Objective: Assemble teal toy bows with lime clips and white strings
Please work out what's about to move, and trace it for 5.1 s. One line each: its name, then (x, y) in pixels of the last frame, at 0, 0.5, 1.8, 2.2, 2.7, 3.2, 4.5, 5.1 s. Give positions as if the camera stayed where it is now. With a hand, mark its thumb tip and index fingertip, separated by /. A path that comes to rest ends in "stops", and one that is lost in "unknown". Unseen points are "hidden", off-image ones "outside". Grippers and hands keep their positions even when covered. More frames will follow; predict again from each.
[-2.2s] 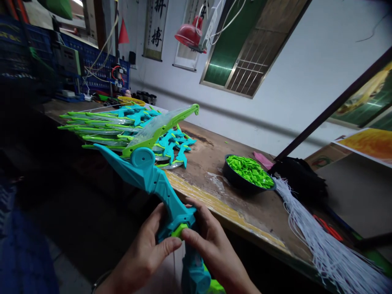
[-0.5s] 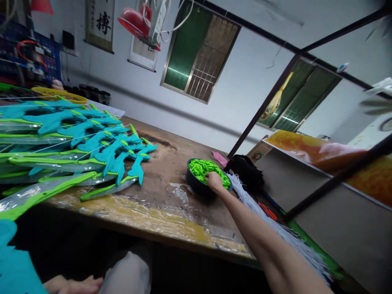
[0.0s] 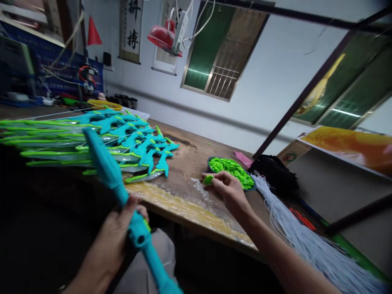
teal toy bow with lime limbs: (138, 232) (175, 276) (157, 274) (162, 283) (159, 278) (152, 267) (126, 252) (94, 293)
lime plastic clip: (208, 180) outside (168, 284) outside (171, 290) hidden hidden hidden
left hand: (137, 195)/(140, 203) (172, 244)/(170, 242) (169, 281)/(167, 245) outside/(166, 250) (164, 293)/(159, 253) (159, 278)/(155, 243) (84, 232)/(107, 230) (22, 217)/(41, 199)
right hand: (207, 175)/(210, 180) outside outside outside/(175, 262) outside/(170, 268) (165, 276)/(165, 260) (120, 211)/(123, 224) (100, 236)/(102, 252)

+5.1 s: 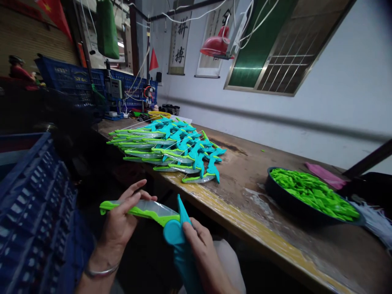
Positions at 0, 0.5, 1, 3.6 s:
teal toy bow with lime limbs: (186, 265) (188, 267) (202, 259) (181, 194)
left hand: (142, 192)/(145, 182) (147, 195)/(150, 192) (159, 218)/(166, 207) (218, 148)/(223, 160)

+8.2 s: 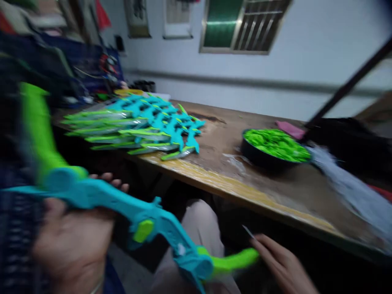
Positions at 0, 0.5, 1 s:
teal toy bow with lime limbs: hidden (175, 244) (137, 231)

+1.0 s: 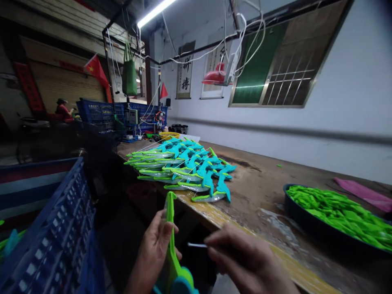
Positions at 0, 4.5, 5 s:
teal toy bow with lime limbs: (178, 274) hidden (175, 253)
white string: hidden (187, 241) (189, 252)

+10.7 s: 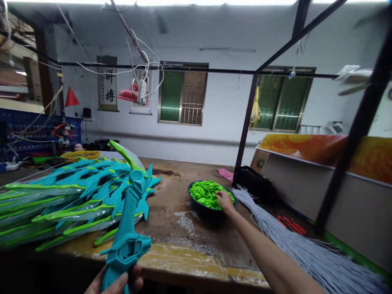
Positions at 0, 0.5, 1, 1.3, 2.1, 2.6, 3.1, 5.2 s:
teal toy bow with lime limbs: hidden (122, 263) (104, 284) outside outside outside outside (102, 293)
lime plastic clip: hidden (137, 260) outside outside outside outside outside hidden
right hand: (213, 188)/(214, 188) (142, 258)/(136, 243) outside/(109, 290) outside/(112, 292) outside outside/(110, 286) outside/(125, 279) (214, 202)/(216, 199)

